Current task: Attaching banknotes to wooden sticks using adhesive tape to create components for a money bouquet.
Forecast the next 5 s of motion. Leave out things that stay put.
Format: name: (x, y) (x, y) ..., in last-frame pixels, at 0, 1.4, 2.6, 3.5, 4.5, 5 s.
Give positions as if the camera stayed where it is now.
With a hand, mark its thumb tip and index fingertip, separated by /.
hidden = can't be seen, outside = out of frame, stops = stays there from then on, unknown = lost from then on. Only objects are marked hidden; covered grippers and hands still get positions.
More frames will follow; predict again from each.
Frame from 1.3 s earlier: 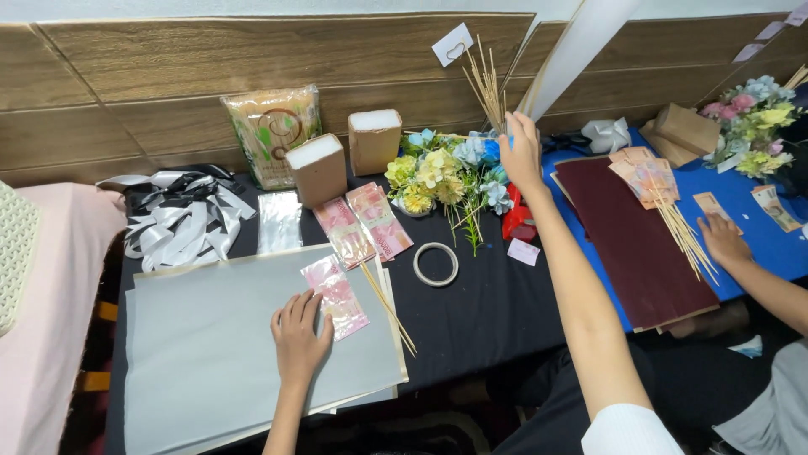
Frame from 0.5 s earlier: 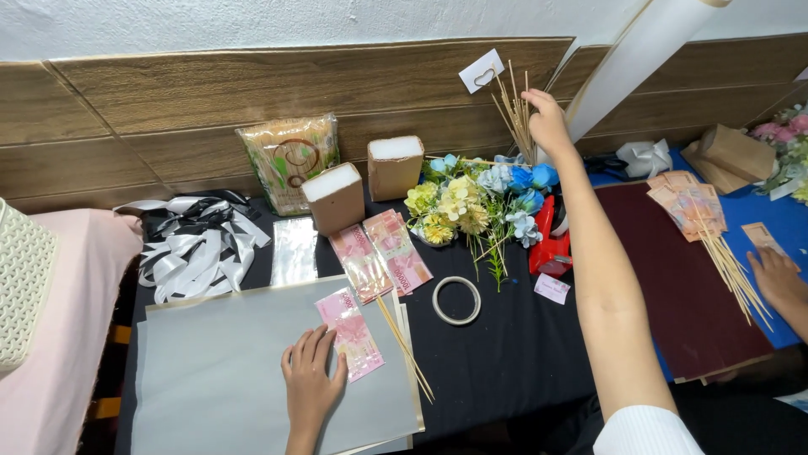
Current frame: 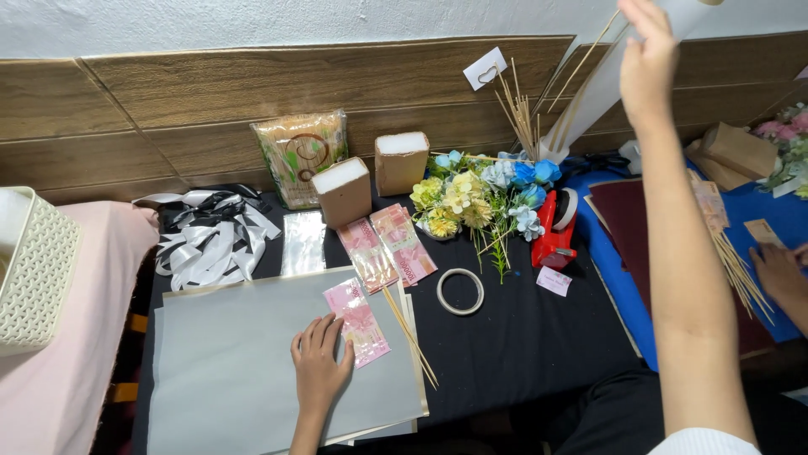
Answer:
pink banknote in clear sleeve: (357, 322) (355, 320) (343, 310) stops
thin wooden stick: (582, 62) (392, 360) (381, 370) (376, 382) stops
right hand: (632, 45)/outside (370, 306)/(357, 289) (370, 355)/(361, 339) (365, 363)/(357, 341) (483, 301)/(477, 289) (579, 257)/(571, 245)

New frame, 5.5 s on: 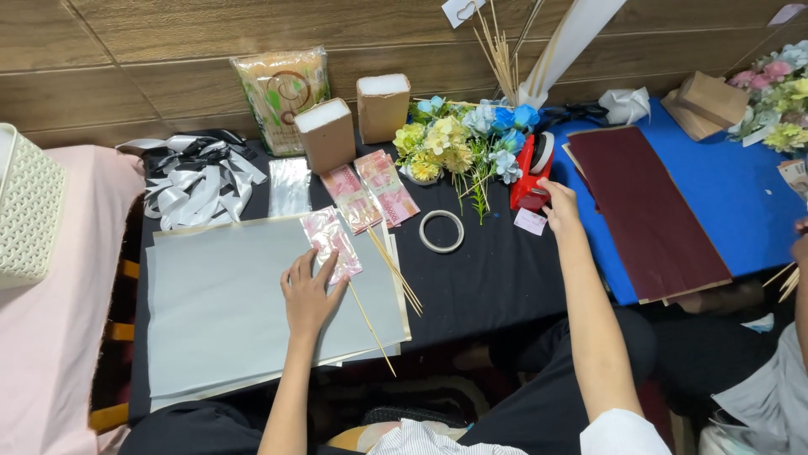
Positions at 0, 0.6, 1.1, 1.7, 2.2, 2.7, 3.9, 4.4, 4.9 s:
right hand: (538, 179)/(539, 181) (534, 194)/(535, 199) (515, 218)/(517, 213) (364, 233)/(349, 209) (337, 234)/(307, 205) (326, 236)/(301, 204) (337, 230)/(318, 197) (536, 190)/(535, 177) (542, 175)/(545, 180)

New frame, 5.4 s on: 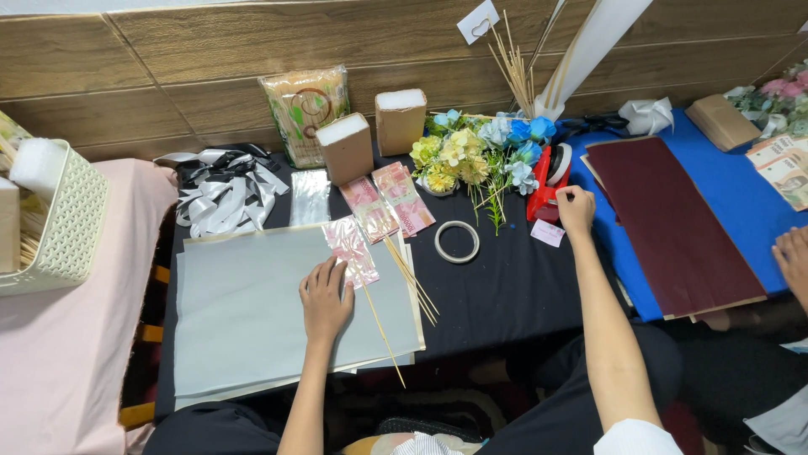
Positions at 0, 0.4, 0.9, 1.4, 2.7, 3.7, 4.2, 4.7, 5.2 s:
left hand: (351, 282)/(346, 265) (351, 282)/(346, 265) (351, 281)/(347, 264) (351, 280)/(345, 263) (352, 281)/(347, 265) (352, 284)/(346, 266) (350, 284)/(345, 265) (367, 289)/(344, 266) (366, 289)/(344, 264)
right hand: (556, 192)/(558, 191) (551, 187)/(554, 186) (552, 180)/(558, 182) (559, 174)/(561, 169) (552, 214)/(588, 191) (502, 236)/(500, 228) (420, 246)/(421, 244) (373, 270)/(358, 261) (362, 270)/(331, 246)

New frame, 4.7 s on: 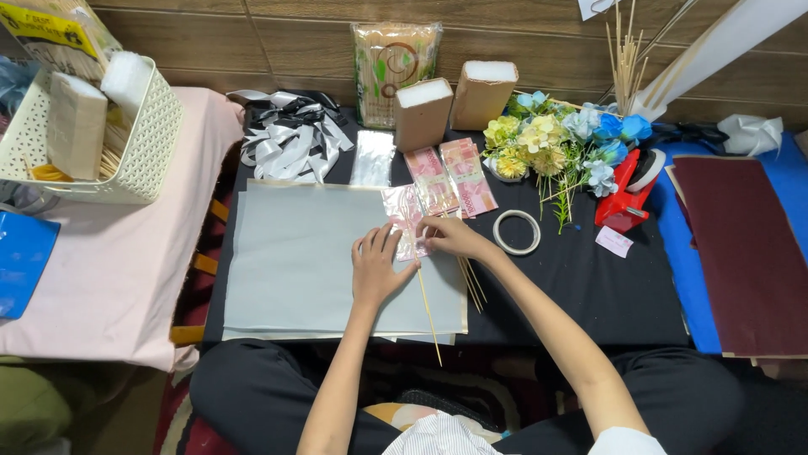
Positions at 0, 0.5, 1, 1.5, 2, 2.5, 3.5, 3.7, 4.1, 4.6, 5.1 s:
pink banknote in clear sleeve: (407, 221) (403, 222) (405, 222) (404, 222) (405, 222) (403, 221) (408, 222) (408, 216) (433, 186) (432, 179) (432, 179)
thin wooden stick: (424, 297) (424, 298) (424, 298) (423, 298) (425, 297) (424, 296) (423, 287) (431, 284) (462, 258) (460, 254) hidden
left hand: (421, 262)/(400, 234) (420, 262)/(400, 232) (416, 262)/(399, 232) (422, 261)/(400, 233) (414, 257)/(410, 248) (406, 257)/(409, 246) (374, 256)/(379, 230) stops
right hand: (430, 244)/(416, 232) (417, 242)/(390, 212) (408, 246)/(388, 204) (418, 247)/(399, 203) (419, 246)/(404, 200) (415, 243)/(407, 201) (445, 351)/(450, 360) (454, 342)/(452, 351) (481, 307)/(475, 316) (484, 294)/(479, 300) (490, 208)/(501, 198)

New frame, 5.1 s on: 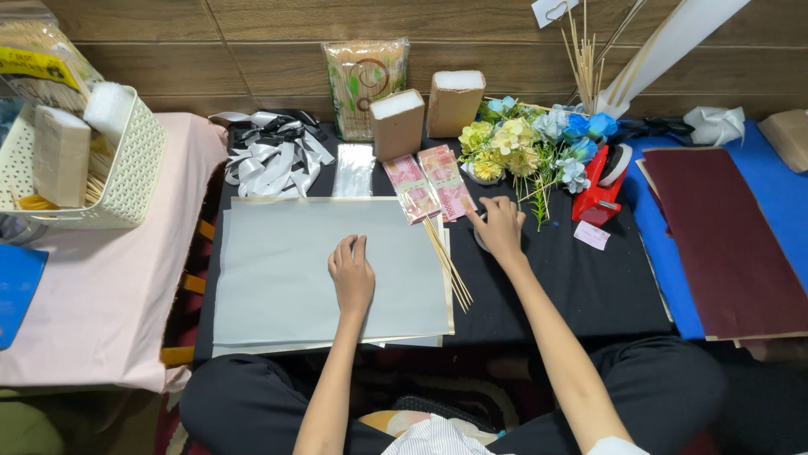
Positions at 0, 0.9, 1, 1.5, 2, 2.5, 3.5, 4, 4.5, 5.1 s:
pink banknote in clear sleeve: (447, 182) (433, 197) (409, 207) (407, 257) (387, 250) (390, 241) stops
thin wooden stick: hidden hidden hidden hidden hidden hidden hidden (612, 45) outside (482, 278)
left hand: (357, 259)/(366, 240) (357, 258)/(365, 240) (357, 259)/(365, 240) (358, 258)/(365, 239) (378, 259)/(373, 239) (387, 256)/(378, 240) (383, 267)/(374, 241) (383, 269)/(374, 244) (384, 266)/(375, 242) (389, 262)/(378, 244)
right hand: (471, 213)/(481, 202) (448, 208)/(445, 200) (430, 226)/(426, 226) (423, 249)/(421, 244) (404, 262)/(399, 251) (403, 271)/(405, 258) (606, 50)/(611, 39) (622, 14)/(609, 24) outside (470, 211)/(461, 201)

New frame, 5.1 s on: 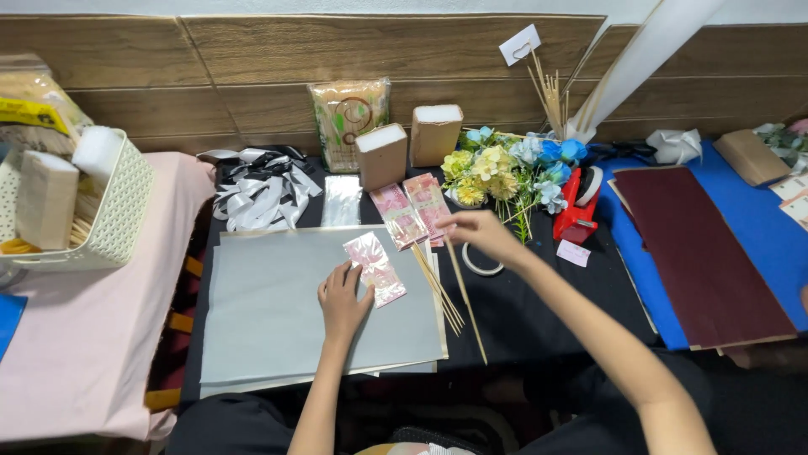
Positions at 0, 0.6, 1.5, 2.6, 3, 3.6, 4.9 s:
thin wooden stick: (465, 296) (414, 330) (405, 333) (400, 335) (399, 335) (398, 334) (395, 327)
left hand: (374, 285)/(362, 269) (377, 284)/(361, 265) (375, 288)/(366, 268) (374, 290)/(374, 270) (376, 291)/(378, 271) (390, 297)/(378, 273) (391, 294)/(381, 267)
right hand: (449, 231)/(440, 223) (392, 293)/(385, 278) (393, 298)/(384, 284) (388, 300)/(382, 284) (388, 299)/(382, 286) (406, 285)/(400, 268) (581, 211)/(583, 215)

